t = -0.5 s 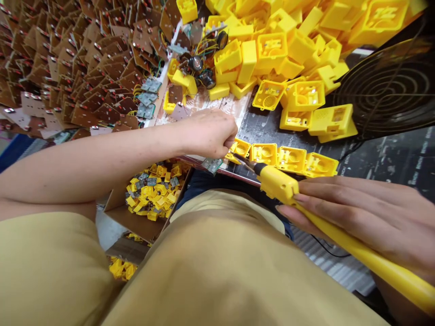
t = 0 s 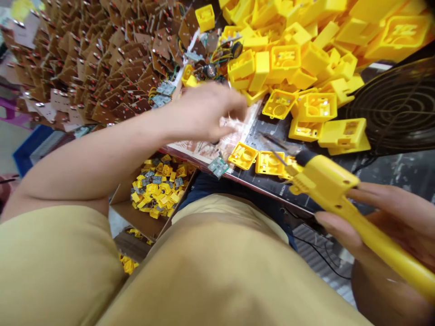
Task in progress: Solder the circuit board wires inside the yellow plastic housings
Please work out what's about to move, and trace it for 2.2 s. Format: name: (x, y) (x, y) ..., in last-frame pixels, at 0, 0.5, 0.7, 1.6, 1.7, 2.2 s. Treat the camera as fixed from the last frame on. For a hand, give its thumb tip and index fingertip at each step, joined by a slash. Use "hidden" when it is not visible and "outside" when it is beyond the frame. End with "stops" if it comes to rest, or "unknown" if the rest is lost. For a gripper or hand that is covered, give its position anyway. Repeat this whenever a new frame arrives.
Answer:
yellow soldering gun: hidden (364, 150) (295, 135) (355, 159) (363, 163) (347, 158)
yellow plastic housing: (243, 157) (243, 157) (243, 157) (234, 152) stops
yellow plastic housing: (270, 164) (270, 164) (267, 161) (258, 158) stops
left hand: (224, 124)/(225, 124) (192, 117)/(191, 119) (204, 120)/(212, 113) (236, 145)/(243, 145) (233, 138)/(243, 133) (237, 138)/(236, 132)

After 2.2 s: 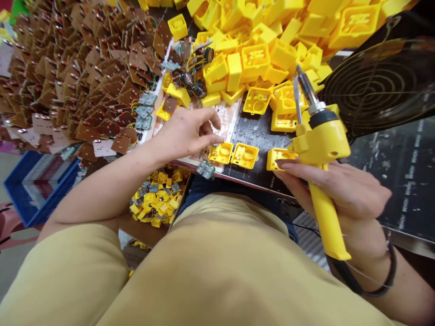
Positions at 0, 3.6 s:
yellow soldering gun: (321, 147) (327, 179)
left hand: (222, 139)/(221, 133) (227, 150)/(226, 155)
right hand: (276, 171)/(284, 169) (318, 203)/(345, 174)

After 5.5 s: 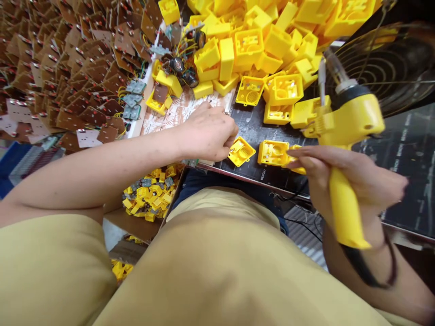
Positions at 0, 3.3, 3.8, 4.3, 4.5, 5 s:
yellow soldering gun: hidden hidden hidden (321, 137) (315, 135) (285, 133)
yellow plastic housing: hidden (220, 150) (186, 162) hidden hidden hidden
yellow plastic housing: (241, 151) (241, 151) (207, 159) hidden hidden hidden
yellow plastic housing: (273, 153) (273, 153) (273, 153) (273, 154) (261, 156) (249, 153)
yellow plastic housing: (298, 159) (298, 159) (298, 159) (291, 162) (280, 164) (265, 158)
yellow plastic housing: (159, 101) (159, 101) (159, 101) (161, 111) (200, 147) (217, 148)
left hand: (223, 146)/(222, 150) (230, 141)/(229, 128) (195, 172)/(200, 145) (169, 120)/(164, 121) (192, 152)/(190, 152) (221, 158)/(219, 133)

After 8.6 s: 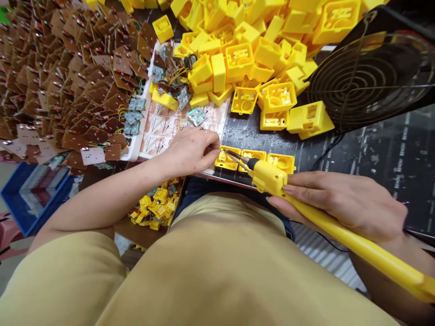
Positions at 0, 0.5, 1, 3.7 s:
yellow soldering gun: (272, 179) (278, 178) hidden (343, 134)
left hand: (215, 150)/(212, 153) (216, 149)/(213, 151) (211, 147)/(210, 147) (204, 143)/(207, 142)

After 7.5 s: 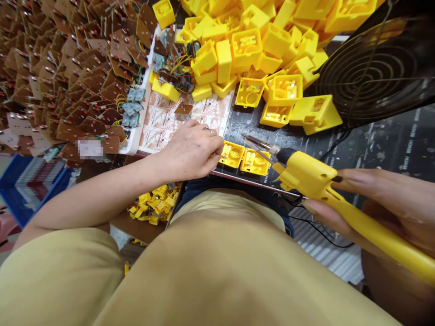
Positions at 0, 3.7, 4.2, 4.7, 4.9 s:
yellow soldering gun: hidden hidden (353, 172) (305, 190) (295, 187)
left hand: (215, 154)/(213, 156) (240, 150)/(232, 153) (228, 146)/(224, 148) (231, 146)/(227, 149) (233, 146)/(226, 149)

